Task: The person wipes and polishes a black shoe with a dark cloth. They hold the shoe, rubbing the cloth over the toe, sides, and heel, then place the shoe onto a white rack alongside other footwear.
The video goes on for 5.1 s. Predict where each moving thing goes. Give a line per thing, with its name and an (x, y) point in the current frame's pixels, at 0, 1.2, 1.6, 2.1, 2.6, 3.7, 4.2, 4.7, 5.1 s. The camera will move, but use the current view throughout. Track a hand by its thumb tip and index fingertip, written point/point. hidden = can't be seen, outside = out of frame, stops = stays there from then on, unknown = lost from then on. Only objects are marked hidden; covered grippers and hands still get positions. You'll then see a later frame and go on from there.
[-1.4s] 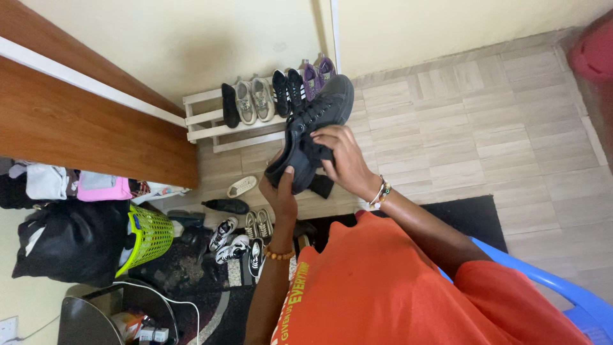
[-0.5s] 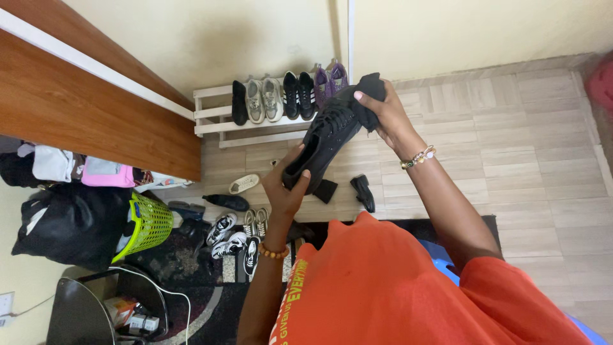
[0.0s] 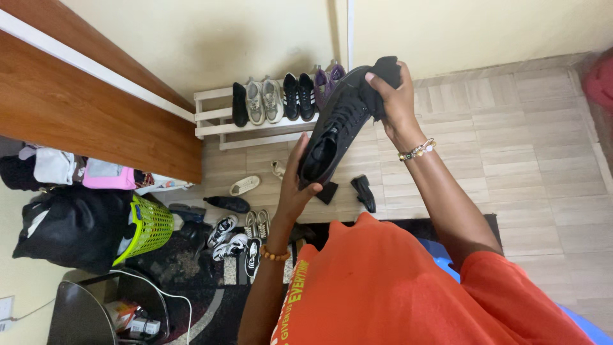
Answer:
black lace-up sneaker: (339, 125) (344, 129) (344, 133) (348, 136) (342, 145) (347, 123) (340, 115) (334, 101) (327, 105)
dark cloth: (383, 80) (394, 83) (392, 81) (369, 91) (344, 119) (372, 89) (377, 100) (355, 128) (349, 136)
left hand: (322, 188)/(304, 135) (341, 181)/(307, 148) (338, 180)/(324, 158) (335, 180)/(340, 164) (325, 180)/(342, 164) (326, 169)/(339, 153) (328, 159)/(331, 145) (327, 148)/(323, 133) (323, 156)/(328, 138)
right hand: (369, 76)/(380, 63) (384, 73)/(390, 64) (384, 76)/(398, 69) (384, 101)/(367, 82) (364, 119)/(338, 120) (383, 96)/(372, 78) (373, 106)/(373, 98) (344, 134)/(350, 124) (336, 136)/(341, 130)

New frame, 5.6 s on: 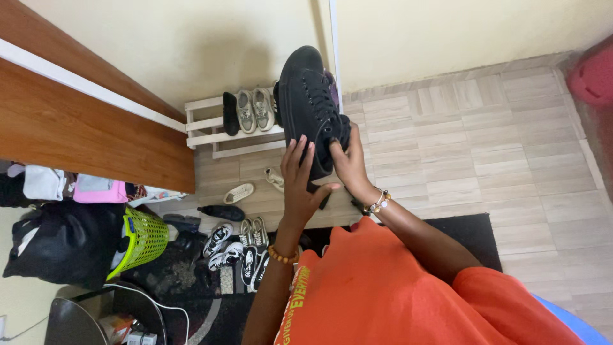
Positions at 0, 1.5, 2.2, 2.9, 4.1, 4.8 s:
black lace-up sneaker: (307, 107) (318, 153) (309, 136) (308, 130) (310, 108) (314, 97)
dark cloth: (340, 131) (347, 126) (361, 107) (356, 118) (329, 126) (353, 93)
left hand: (339, 185)/(312, 147) (306, 178)/(292, 131) (299, 155)/(274, 124) (300, 152)/(274, 126) (304, 135)/(276, 119) (311, 122)/(292, 110)
right hand: (333, 140)/(337, 120) (340, 135)/(338, 124) (369, 108)/(363, 97) (353, 130)/(360, 115) (327, 141)/(328, 118) (355, 107)/(361, 86)

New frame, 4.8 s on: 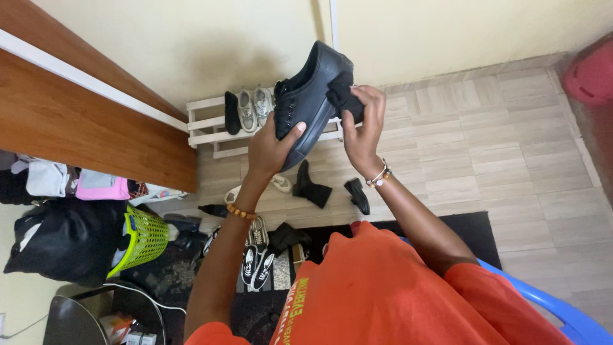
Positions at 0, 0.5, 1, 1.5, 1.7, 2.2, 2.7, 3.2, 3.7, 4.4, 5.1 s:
black lace-up sneaker: (306, 101) (321, 81) (342, 72) (342, 74) (338, 74) (324, 78) (322, 77) (309, 81) (303, 88) (286, 105) (268, 114)
dark cloth: (345, 98) (322, 138) (350, 123) (368, 114) (366, 110) (351, 111) (344, 130) (317, 132) (308, 141) (314, 126) (287, 146)
left hand: (303, 125)/(285, 113) (315, 110)/(292, 101) (331, 104)/(314, 93) (317, 110)/(317, 94) (339, 133)/(316, 94) (330, 130)/(301, 99) (329, 132)/(300, 98) (315, 145)/(288, 103) (309, 153)/(281, 111) (288, 164)/(265, 122) (261, 172)/(251, 134)
right hand: (347, 111)/(352, 91) (324, 153)/(326, 133) (321, 134)/(355, 112) (341, 123)/(365, 100) (342, 119)/(363, 98) (356, 124)/(351, 97) (344, 138)/(338, 119) (325, 140)/(315, 123) (311, 147)/(304, 130) (319, 132)/(311, 113) (299, 159)/(285, 140)

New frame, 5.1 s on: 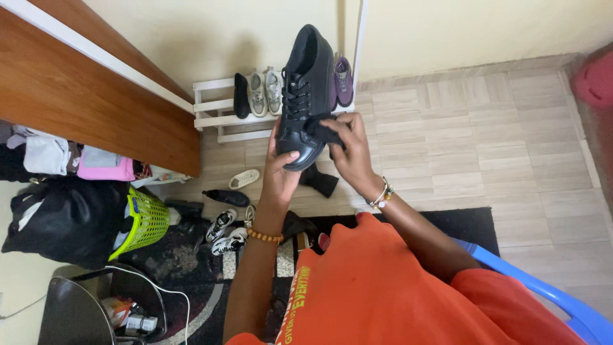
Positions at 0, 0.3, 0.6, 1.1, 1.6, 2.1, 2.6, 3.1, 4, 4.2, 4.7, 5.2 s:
black lace-up sneaker: (306, 96) (299, 104) (309, 114) (309, 113) (300, 106) (314, 116) (323, 126) (318, 131) (313, 109) (308, 118) (309, 122) (312, 111)
dark cloth: (325, 130) (309, 155) (333, 114) (330, 105) (300, 162) (336, 112) (371, 82) (372, 84) (302, 138) (309, 116) (328, 94) (297, 130)
left hand: (297, 156)/(285, 116) (290, 163)/(279, 125) (294, 172)/(289, 132) (293, 171)/(287, 132) (284, 166)/(277, 128) (296, 171)/(291, 133) (296, 179)/(300, 138) (292, 185)/(289, 135) (288, 164)/(245, 118) (288, 165)/(241, 124) (285, 166)/(245, 131) (291, 164)/(262, 137)
right hand: (335, 144)/(324, 123) (322, 163)/(308, 148) (345, 124)/(328, 107) (341, 119)/(328, 99) (320, 172)/(300, 159) (348, 123)/(335, 106) (368, 83)/(371, 67) (368, 82)/(366, 75) (316, 148)/(297, 133) (330, 124)/(312, 107) (345, 104)/(333, 84) (318, 137)/(298, 118)

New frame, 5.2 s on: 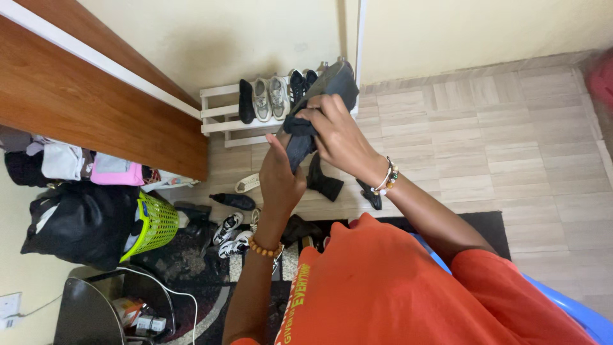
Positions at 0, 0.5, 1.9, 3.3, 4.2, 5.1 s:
black lace-up sneaker: (316, 107) (311, 130) (325, 122) (303, 103) (274, 109) (273, 128)
dark cloth: (301, 126) (326, 99) (380, 71) (316, 148) (317, 176) (302, 198)
left hand: (296, 161)/(267, 132) (295, 163)/(281, 137) (298, 171)/(240, 123) (292, 157)/(278, 121) (271, 158)/(262, 129) (279, 169)/(266, 151)
right hand: (322, 132)/(302, 114) (343, 106)/(329, 87) (379, 70)/(374, 56) (322, 158)/(315, 139) (308, 169)/(313, 158) (282, 177)/(284, 176)

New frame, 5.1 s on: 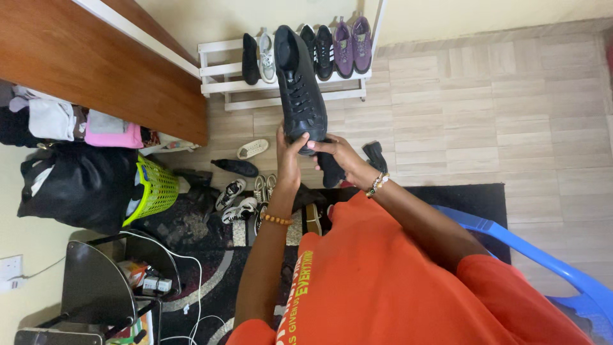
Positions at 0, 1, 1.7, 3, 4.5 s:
black lace-up sneaker: (301, 89) (293, 68) (274, 40) (252, 56) (252, 66)
dark cloth: (330, 167) (318, 132) (294, 104) (261, 94) (260, 98)
left hand: (306, 135)/(290, 115) (269, 100)/(257, 92) (247, 80)/(241, 75) (223, 56)/(224, 52) (242, 59)/(241, 53)
right hand: (310, 144)/(310, 143) (305, 110)/(306, 112) (279, 80)/(282, 83) (252, 78)/(256, 85) (251, 87)/(254, 91)

